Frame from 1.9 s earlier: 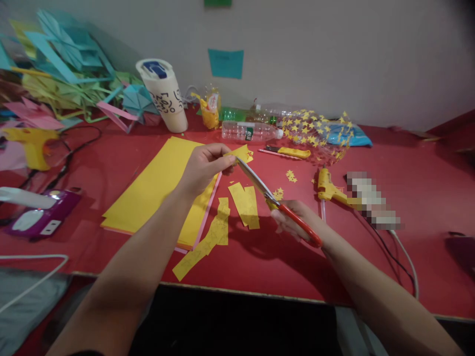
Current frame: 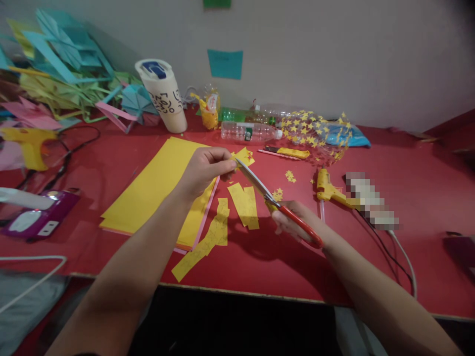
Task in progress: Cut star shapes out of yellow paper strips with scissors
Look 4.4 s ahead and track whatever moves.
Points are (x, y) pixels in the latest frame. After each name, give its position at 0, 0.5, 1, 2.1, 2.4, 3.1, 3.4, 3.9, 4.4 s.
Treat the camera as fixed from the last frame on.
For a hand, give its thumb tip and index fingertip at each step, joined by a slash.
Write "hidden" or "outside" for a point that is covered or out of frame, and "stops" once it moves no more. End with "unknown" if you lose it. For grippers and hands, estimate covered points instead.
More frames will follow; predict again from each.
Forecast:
short yellow paper strip with star cutouts: (242, 156) (244, 154) (246, 151) (248, 152) (250, 147) (252, 165) (252, 166) (251, 170) (251, 170)
left hand: (236, 165)/(232, 171) (239, 163)/(236, 171) (244, 161)/(240, 173) (238, 154)/(237, 163) (244, 157)/(243, 166) (237, 157)/(237, 164) (237, 157)/(237, 165) (236, 159)/(234, 166) (235, 160)/(234, 167)

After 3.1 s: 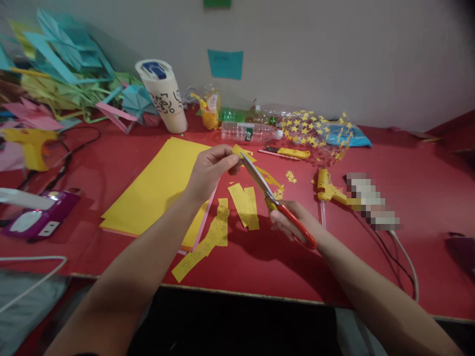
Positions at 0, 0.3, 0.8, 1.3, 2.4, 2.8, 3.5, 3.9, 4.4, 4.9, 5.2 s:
short yellow paper strip with star cutouts: (252, 165) (253, 166) (251, 170) (251, 170) (254, 168) (253, 169) (257, 161) (258, 157) (255, 163) (240, 151) (239, 148)
left hand: (237, 157)/(238, 165) (237, 158)/(238, 165) (236, 160)/(235, 167) (235, 160)/(234, 167) (240, 163)/(239, 174) (240, 164)/(238, 175) (243, 163)/(240, 176) (243, 163)/(240, 175) (240, 161)/(240, 171) (236, 155)/(236, 163) (237, 156)/(237, 163)

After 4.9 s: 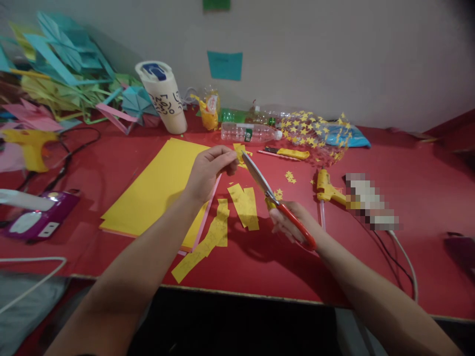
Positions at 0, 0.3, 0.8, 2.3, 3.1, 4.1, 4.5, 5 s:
short yellow paper strip with star cutouts: (240, 151) (239, 149) (242, 152) (240, 168) (241, 170) (245, 173) (249, 174) (248, 175)
left hand: (236, 156)/(236, 164) (237, 157)/(237, 164) (238, 160)/(239, 166) (238, 161)/(235, 166) stops

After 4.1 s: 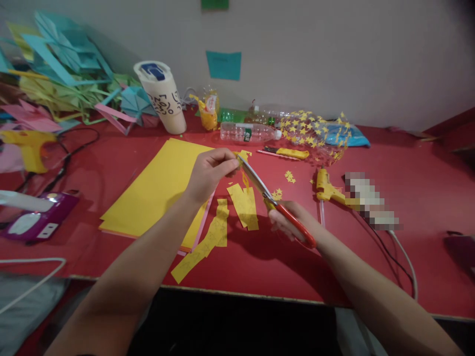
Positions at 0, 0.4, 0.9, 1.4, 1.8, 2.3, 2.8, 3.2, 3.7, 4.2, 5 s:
red-handled scissors: (275, 203) (276, 203) (276, 203) (275, 203) (284, 191) (289, 188) (281, 189) (287, 181) (281, 186) (279, 189) (278, 189)
short yellow paper strip with star cutouts: (244, 173) (248, 174) (248, 175) (247, 175) (253, 181) (273, 212) (251, 180) (253, 155) stops
left hand: (237, 163)/(235, 171) (240, 162)/(238, 170) (240, 163)/(239, 169) (238, 162)/(238, 170) (249, 172)/(247, 178) (271, 203)/(268, 208) (246, 173)/(243, 179) (236, 167)/(238, 156) (252, 197)/(251, 184) (248, 198)/(252, 189) (239, 197)/(242, 196)
right hand: (261, 214)/(278, 223) (261, 212)/(278, 223) (259, 212)/(279, 222) (258, 213)/(278, 221) (264, 205)/(277, 211) (274, 201)/(278, 205) (284, 199)/(292, 201) (286, 192)/(298, 195) (278, 196)/(293, 199) stops

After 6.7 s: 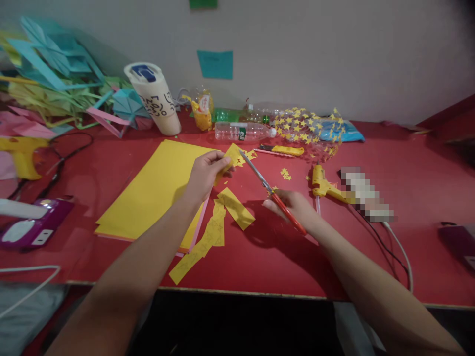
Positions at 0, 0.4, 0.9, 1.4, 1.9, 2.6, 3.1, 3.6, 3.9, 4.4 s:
yellow paper strip with drawn stars: (229, 162) (228, 164) (231, 167) (231, 168) (231, 168) (231, 167) (231, 167) (231, 167) (230, 167) (228, 174)
left hand: (232, 159)/(229, 163) (231, 155)/(230, 159) (238, 160)/(238, 163) (239, 161)/(239, 162) (238, 162)/(239, 164) (237, 162)/(238, 164) (238, 161)/(238, 164) (238, 161)/(238, 164) (235, 157)/(235, 166) (232, 161)/(226, 169)

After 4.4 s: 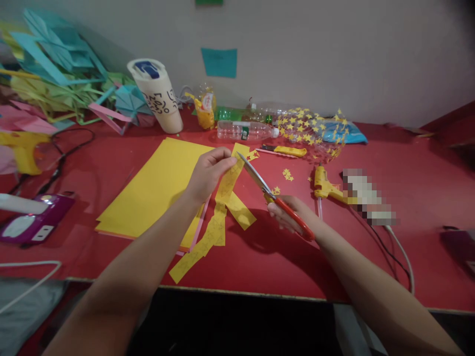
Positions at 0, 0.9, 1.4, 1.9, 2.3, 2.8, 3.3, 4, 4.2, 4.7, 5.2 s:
yellow paper strip with drawn stars: (232, 173) (230, 182) (228, 184) (244, 179) (250, 176) (253, 175) (254, 175) (254, 175) (254, 175) (233, 173) (228, 162)
left hand: (235, 160)/(229, 168) (236, 168)/(229, 174) (234, 168)/(230, 173) (238, 161)/(236, 173) (240, 159)/(239, 174) (241, 159)/(242, 176) (242, 160)/(241, 174) (243, 160)/(242, 174) (242, 159)/(241, 172) (237, 159)/(231, 164) (236, 156)/(234, 161)
right hand: (261, 208)/(275, 215) (262, 211)/(277, 219) (262, 212)/(279, 220) (262, 210)/(278, 217) (265, 203)/(270, 220) (263, 203)/(267, 221) (260, 205)/(265, 222) unknown

